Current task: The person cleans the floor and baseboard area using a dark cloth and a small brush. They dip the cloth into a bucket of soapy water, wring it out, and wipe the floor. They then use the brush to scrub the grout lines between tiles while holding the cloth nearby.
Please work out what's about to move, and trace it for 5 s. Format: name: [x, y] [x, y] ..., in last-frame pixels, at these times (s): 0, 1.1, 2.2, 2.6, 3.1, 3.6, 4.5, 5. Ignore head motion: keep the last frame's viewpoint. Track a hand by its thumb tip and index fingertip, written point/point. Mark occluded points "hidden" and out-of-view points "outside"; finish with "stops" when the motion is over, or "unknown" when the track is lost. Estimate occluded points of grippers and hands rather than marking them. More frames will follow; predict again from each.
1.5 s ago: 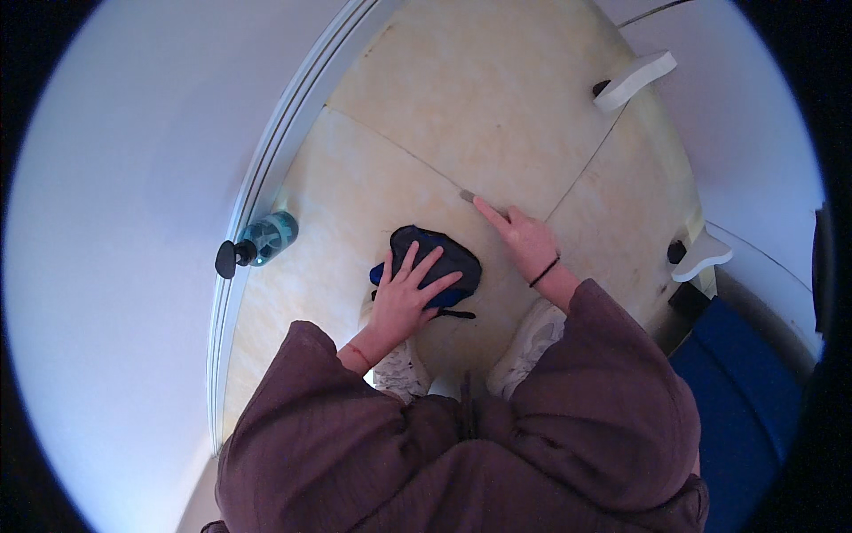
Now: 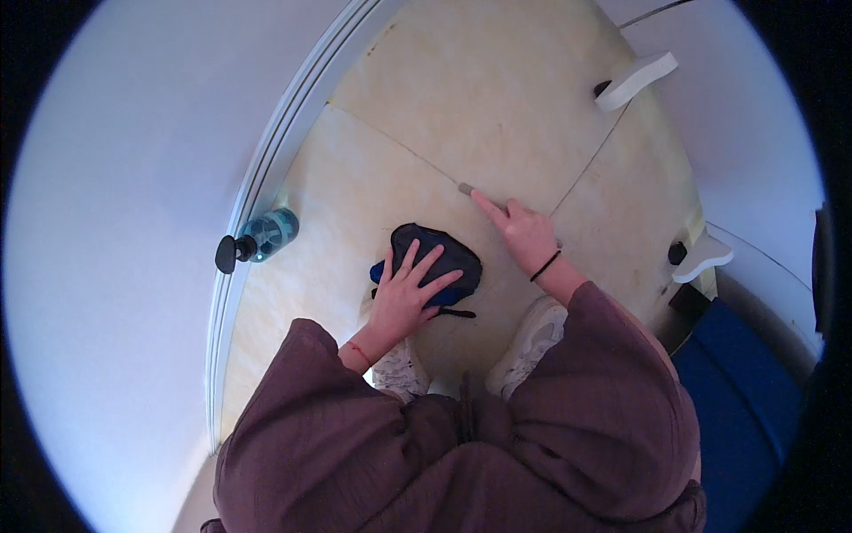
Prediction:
small gray brush: [489, 203] [501, 218] [519, 234] [505, 222] [498, 216] [475, 191] [482, 200] [445, 165]
right hand: [505, 227]/[477, 198] [521, 240]/[492, 211] [537, 254]/[507, 227] [522, 241]/[492, 213] [516, 230]/[483, 201] [496, 211]/[462, 181] [497, 214]/[463, 185] [468, 182]/[428, 152]

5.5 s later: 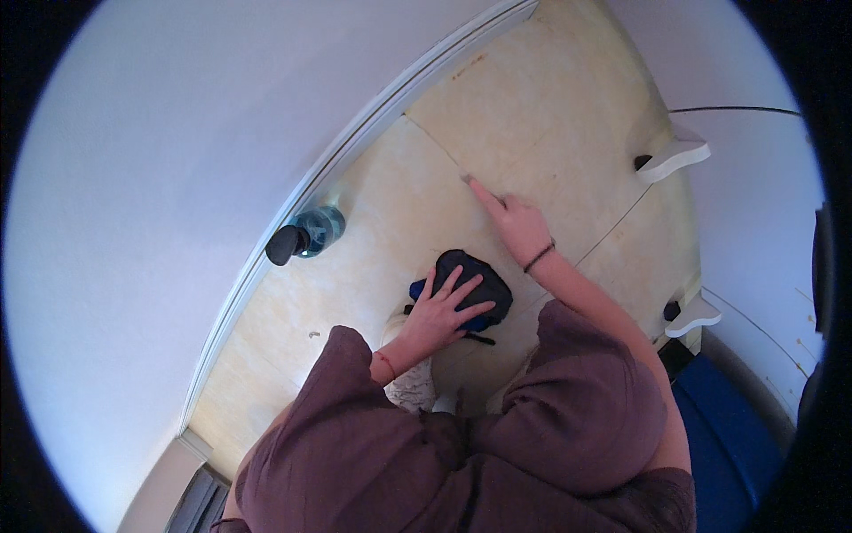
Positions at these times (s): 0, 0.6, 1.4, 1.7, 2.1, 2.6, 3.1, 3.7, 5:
dark gray and blue cloth: [465, 292] [469, 292] [470, 292] [451, 199] [522, 219] [543, 309] [545, 229] [559, 302] [556, 256]
small gray brush: [489, 197] [493, 195] [547, 267] [562, 265] [577, 263] [589, 268] [579, 281] [550, 311] [591, 273]
left hand: [461, 333]/[493, 303] [464, 334]/[497, 304] [473, 324]/[488, 295] [433, 198]/[426, 166] [508, 233]/[506, 183] [509, 325]/[536, 296] [500, 234]/[513, 189] [504, 302]/[530, 290] [493, 246]/[481, 212]
right hand: [505, 216]/[476, 181] [510, 214]/[481, 180] [556, 283]/[535, 252] [565, 286]/[559, 251] [577, 282]/[580, 247] [587, 283]/[594, 253] [577, 290]/[577, 269] [545, 315]/[533, 317] [589, 292]/[597, 257]

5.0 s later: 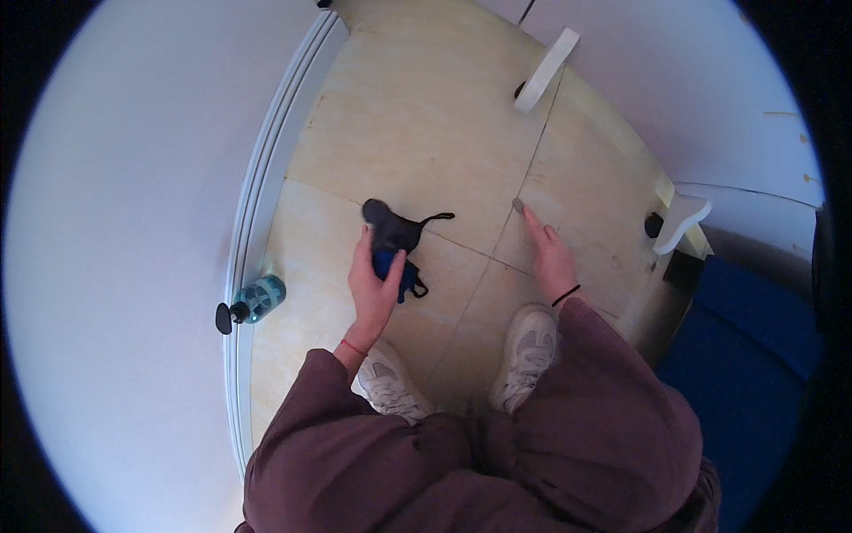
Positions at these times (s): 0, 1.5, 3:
dark gray and blue cloth: [394, 245] [421, 337] [421, 337]
small gray brush: [532, 228] [454, 259] [401, 273]
teal bottle with black spray top: [257, 300] [257, 300] [355, 255]
left hand: [400, 252]/[375, 227] [440, 294]/[449, 294] [337, 263]/[345, 256]
right hand: [542, 247]/[528, 209] [456, 260]/[437, 250] [410, 277]/[404, 297]

